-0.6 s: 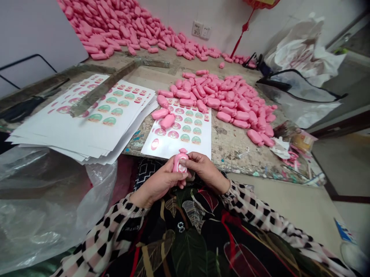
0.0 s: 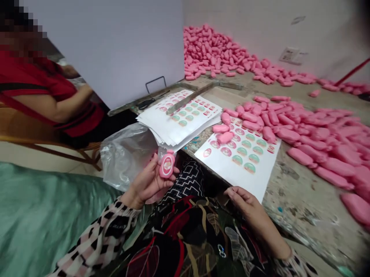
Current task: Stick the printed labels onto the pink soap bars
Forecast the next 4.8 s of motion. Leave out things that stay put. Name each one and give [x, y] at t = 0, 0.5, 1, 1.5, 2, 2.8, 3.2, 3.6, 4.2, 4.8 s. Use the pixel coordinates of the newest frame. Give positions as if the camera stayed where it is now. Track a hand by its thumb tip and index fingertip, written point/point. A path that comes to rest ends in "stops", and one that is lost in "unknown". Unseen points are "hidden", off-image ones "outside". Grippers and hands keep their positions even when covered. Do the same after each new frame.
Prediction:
pink soap bar: [167, 165] [147, 157] hidden hidden hidden hidden hidden hidden hidden hidden
pink soap bar: [225, 138] [225, 138] [225, 138] [224, 130] [203, 139] [204, 168] [204, 171] [205, 171] [205, 171] [204, 149]
oval pink label: [207, 152] [207, 152] [207, 152] [207, 152] [207, 152] [207, 152] [207, 152] [207, 152] [209, 147] [214, 144]
small thin metal tool: hidden hidden hidden hidden [224, 159] [214, 151] [214, 152] hidden hidden hidden
left hand: [159, 156]/[175, 161] [141, 157]/[152, 155] [199, 151]/[200, 145] [233, 140]/[229, 135] [209, 142]/[209, 134] [200, 168]/[210, 158] [199, 171]/[211, 160] [200, 171]/[213, 158] [200, 171]/[212, 159] [201, 130]/[211, 140]
right hand: [228, 192]/[226, 197] [230, 203]/[227, 208] [234, 203]/[232, 206] [244, 193]/[242, 200] [224, 159]/[223, 161] [214, 151]/[215, 153] [214, 152]/[215, 155] [211, 152]/[213, 156] [210, 146]/[216, 148] [220, 144]/[226, 148]

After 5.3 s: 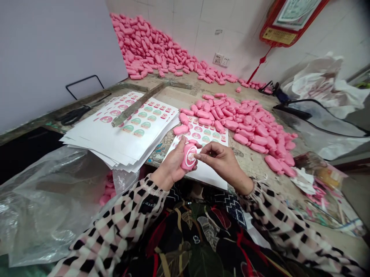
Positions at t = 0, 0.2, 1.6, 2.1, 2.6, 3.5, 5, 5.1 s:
pink soap bar: [188, 156] [190, 156] [170, 166] hidden hidden hidden hidden hidden
oval pink label: [191, 156] [192, 156] [171, 164] hidden hidden hidden hidden hidden
partly used label sheet: [202, 146] [202, 146] [202, 146] [202, 146] [198, 147] [207, 133] [142, 127] [140, 126]
small thin metal tool: hidden hidden hidden [203, 179] hidden hidden [180, 109] hidden
left hand: [185, 136]/[199, 147] [187, 137]/[200, 146] [175, 158]/[176, 155] [115, 180]/[109, 168] [185, 179]/[187, 177] [209, 128]/[211, 124] [111, 131]/[111, 129] [110, 130]/[110, 127]
right hand: [198, 155]/[202, 156] [199, 156]/[203, 157] [193, 156]/[195, 164] [203, 179]/[198, 170] [206, 179]/[200, 171] [239, 142]/[233, 144] [173, 113]/[176, 112] unknown

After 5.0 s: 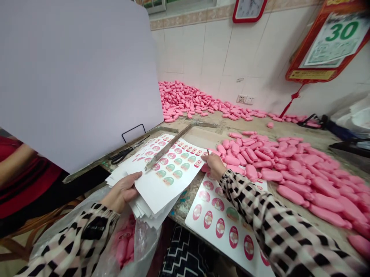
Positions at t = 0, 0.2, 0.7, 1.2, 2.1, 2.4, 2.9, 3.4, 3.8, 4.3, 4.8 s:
partly used label sheet: [171, 169] [169, 168] [162, 163] stops
pink soap bar: hidden hidden hidden hidden hidden hidden [284, 215] [284, 215] [279, 229] [244, 243] [235, 220]
pink soap bar: hidden hidden hidden hidden hidden hidden hidden [308, 200] [288, 201] [288, 201] [276, 195]
pink soap bar: [207, 170] [207, 170] [207, 170] [214, 162] [229, 181] stops
left hand: [145, 174]/[145, 170] [144, 173]/[144, 169] [135, 175]/[137, 169] unknown

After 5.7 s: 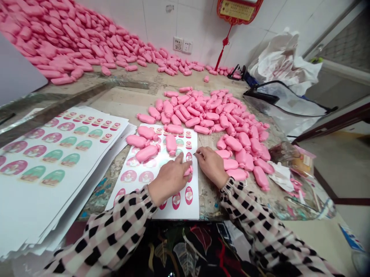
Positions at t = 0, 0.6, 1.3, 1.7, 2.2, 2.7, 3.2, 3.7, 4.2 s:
pink soap bar: [186, 171] [186, 173] [187, 173] [187, 174] [188, 175] [189, 175] [187, 172] [173, 170] [174, 171]
oval pink label: [189, 157] [189, 157] [189, 157] [189, 157] [190, 158] [190, 158] [195, 153] [177, 166] [176, 170]
left hand: [190, 174]/[192, 163] [190, 176]/[193, 164] [189, 177]/[193, 166] [190, 177]/[194, 166] [190, 179]/[195, 166] [191, 180]/[196, 167] [191, 178]/[194, 164] [168, 152]/[179, 157] [168, 152]/[186, 156]
right hand: [198, 154]/[197, 154] [197, 155]/[196, 157] [196, 156]/[196, 157] [197, 156]/[197, 157] [193, 157]/[196, 160] [192, 156]/[196, 158] [198, 151]/[203, 154] [182, 169]/[188, 171] [182, 174]/[186, 175]

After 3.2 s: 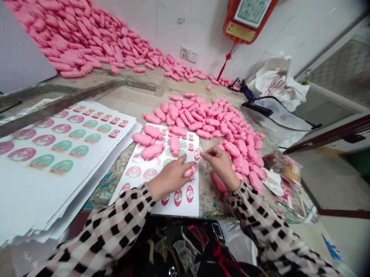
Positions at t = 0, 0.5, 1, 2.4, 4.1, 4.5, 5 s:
pink soap bar: [188, 172] [178, 169] [179, 170] [182, 174] hidden hidden hidden
oval pink label: [198, 154] [183, 166] [181, 170] [183, 174] hidden hidden hidden
pink soap bar: [219, 182] [219, 182] [219, 182] [219, 182] [219, 182] [220, 179] [187, 199]
small thin metal tool: hidden hidden hidden hidden [232, 188] [229, 189] [198, 222]
left hand: [194, 176]/[197, 163] [176, 150]/[186, 155] [176, 150]/[192, 156] [181, 153]/[189, 163] [100, 232]/[112, 209] [182, 209]/[186, 206] [188, 193]/[193, 192]
right hand: [202, 152]/[206, 155] [190, 166]/[194, 168] [189, 170]/[191, 172] [188, 168]/[191, 167] [230, 190]/[228, 184] [225, 188]/[226, 177] [195, 224]/[188, 206]

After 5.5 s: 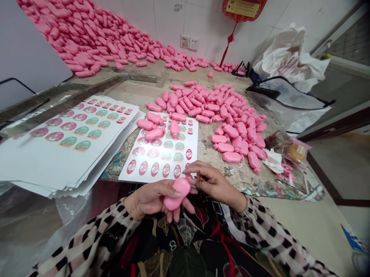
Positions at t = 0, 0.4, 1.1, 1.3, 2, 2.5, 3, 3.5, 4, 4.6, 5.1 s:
pink soap bar: [177, 194] [181, 164] [184, 169] [185, 170] [185, 169] [169, 158] [170, 162] [170, 163] [170, 164] [176, 172] hidden
oval pink label: [189, 154] [189, 154] [189, 154] [189, 154] [188, 154] [194, 146] [173, 161] [172, 161] [173, 162] [178, 170] hidden
small thin metal tool: [195, 177] [198, 152] [196, 153] [196, 154] hidden hidden hidden hidden hidden hidden hidden
left hand: [181, 195]/[193, 193] [188, 169]/[189, 161] [189, 176]/[192, 164] [189, 177]/[193, 164] [190, 177]/[195, 162] [176, 147]/[182, 150] [168, 144]/[182, 151] [169, 144]/[183, 152] [170, 146]/[183, 153] [170, 150]/[186, 163] unknown
right hand: [193, 179]/[185, 171] [199, 152]/[198, 153] [198, 153]/[196, 154] [197, 155]/[195, 156] [192, 152]/[195, 154] [198, 147]/[202, 150] [179, 161]/[184, 162] [177, 161]/[182, 164] [180, 162]/[183, 162] [184, 157]/[186, 157] [234, 163]/[228, 153]

